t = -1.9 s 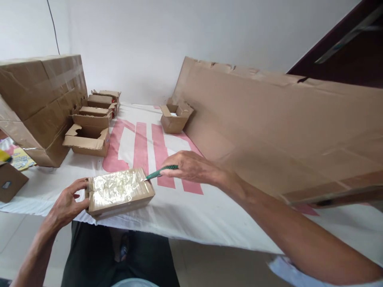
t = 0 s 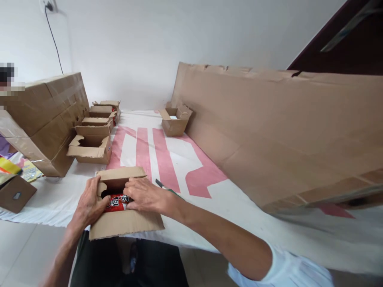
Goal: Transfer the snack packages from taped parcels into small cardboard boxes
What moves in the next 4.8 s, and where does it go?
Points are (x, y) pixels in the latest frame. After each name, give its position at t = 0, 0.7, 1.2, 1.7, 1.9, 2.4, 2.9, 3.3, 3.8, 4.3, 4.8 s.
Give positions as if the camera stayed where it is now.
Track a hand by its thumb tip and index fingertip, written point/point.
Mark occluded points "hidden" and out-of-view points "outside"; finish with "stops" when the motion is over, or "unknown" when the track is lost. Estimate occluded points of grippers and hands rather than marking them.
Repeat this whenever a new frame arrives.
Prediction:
small taped cardboard box: (123, 204) (122, 201) (134, 208) (134, 229) (135, 220) (135, 203) (130, 214) stops
red snack packet: (118, 203) (114, 197) (125, 177) (122, 161) (125, 159) (131, 151) (108, 152) (110, 167) (116, 163) stops
left hand: (106, 195)/(102, 175) (103, 184)/(102, 176) (101, 178)/(104, 172) (114, 194)/(111, 178) (117, 207)/(121, 194) (114, 194)/(120, 181) (126, 180)/(122, 161) (111, 172)/(114, 166) (118, 172)/(116, 166) stops
right hand: (127, 205)/(130, 200) (124, 194)/(128, 201) (132, 174)/(137, 179) (133, 161)/(136, 169) (136, 159)/(138, 168) (146, 150)/(147, 157) (124, 166)/(124, 174) (120, 157)/(118, 156) (126, 149)/(129, 153) (128, 150)/(130, 154) (129, 147)/(131, 152)

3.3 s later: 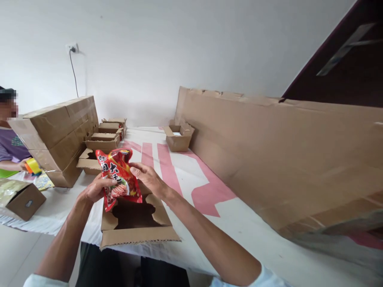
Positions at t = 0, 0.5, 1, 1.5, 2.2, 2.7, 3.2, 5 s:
red snack packet: (119, 178) (124, 175) (125, 175) (126, 173) (111, 158) (93, 175) (101, 173) (103, 162)
left hand: (119, 183)/(121, 178) (125, 183)/(124, 178) (126, 182)/(124, 178) (124, 184)/(123, 176) (110, 170)/(108, 166) (86, 183)/(90, 179) (91, 173)/(92, 169) (104, 167)/(104, 158)
right hand: (128, 169)/(125, 169) (133, 163)/(135, 166) (135, 163)/(136, 167) (135, 161)/(137, 166) (140, 161)/(140, 162) (153, 191)/(154, 185) (154, 192)/(151, 191) (154, 201)/(153, 210)

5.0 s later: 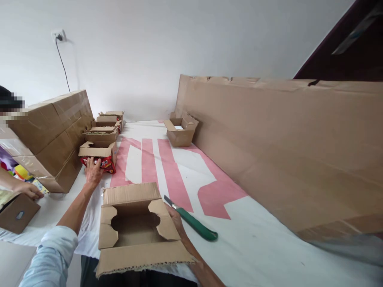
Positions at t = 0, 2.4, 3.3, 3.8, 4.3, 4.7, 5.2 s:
green utility knife: (193, 222) (193, 222) (193, 222) (193, 222) (205, 241) (182, 224) (184, 222)
small taped cardboard box: (138, 227) (132, 213) (96, 170) (94, 176) stops
small cardboard box with yellowish tape: (16, 210) (16, 210) (16, 210) (16, 210) (8, 211) (7, 215) (8, 212)
left hand: (101, 169)/(101, 159) (125, 236)/(121, 242) (88, 183)/(92, 175) (86, 197)/(88, 185) outside/(15, 194) (7, 218)/(37, 190) (5, 223)/(31, 199)
right hand: (157, 207)/(156, 216) (161, 204)/(154, 211) (160, 206)/(153, 209) (159, 213)/(155, 215) (170, 215)/(169, 208) (184, 222)/(184, 219) (185, 221)/(185, 218)

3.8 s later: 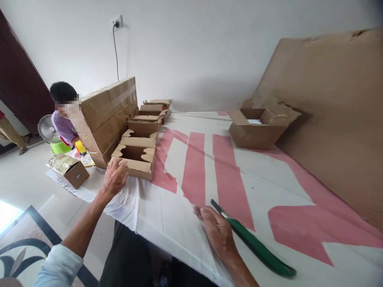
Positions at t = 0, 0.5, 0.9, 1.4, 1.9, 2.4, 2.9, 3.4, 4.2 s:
green utility knife: (251, 241) (270, 255) (236, 227) (237, 227) (234, 224) (230, 228) (204, 196) (209, 196) (206, 171)
small cardboard box with yellowish tape: (68, 170) (73, 168) (71, 171) (72, 169) (124, 195) (157, 205) (164, 206) (166, 204) (168, 193)
left hand: (126, 172)/(129, 163) (63, 176)/(77, 158) (72, 173)/(89, 159) (70, 176)/(85, 164) (147, 217)/(158, 190) (124, 184)/(125, 182) (136, 187)/(137, 182) (136, 188)/(137, 180) (147, 190)/(149, 180)
right hand: (201, 208)/(195, 209) (216, 215)/(216, 208) (234, 229)/(234, 226) (236, 229)/(237, 226) (233, 226)/(234, 227) (228, 220)/(222, 231) (204, 202)/(198, 201) (208, 201)/(202, 196) (207, 173)/(202, 174)

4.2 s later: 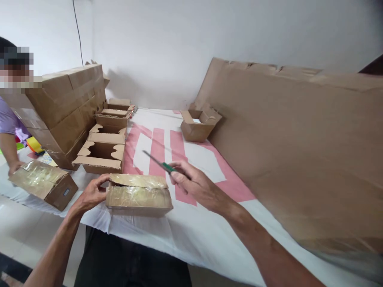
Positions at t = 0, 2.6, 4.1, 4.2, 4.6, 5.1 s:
green utility knife: (168, 167) (221, 180) (190, 202) (191, 202) (187, 197) (199, 200)
left hand: (117, 193)/(119, 182) (117, 193)/(119, 179) (113, 196)/(116, 177) (112, 196)/(116, 177) (113, 199)/(117, 181) (114, 200)/(118, 184)
right hand: (170, 172)/(165, 171) (219, 184)/(210, 183) (186, 208)/(188, 202) (188, 209)/(189, 204) (186, 198)/(173, 195) unknown

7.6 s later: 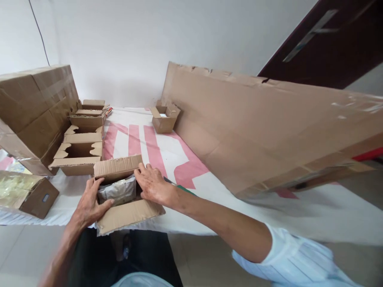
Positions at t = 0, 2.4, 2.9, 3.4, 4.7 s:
small cardboard box with yellowish tape: (124, 196) (122, 202) (118, 207) stops
white Super Meal pouch: (118, 191) (118, 179) (105, 171) (115, 161) (98, 148)
left hand: (110, 198)/(105, 179) (100, 213)/(96, 174) unknown
right hand: (144, 192)/(137, 178) (131, 169)/(133, 175) (123, 146)/(118, 148) (133, 140)/(117, 149) (112, 148)/(112, 146)

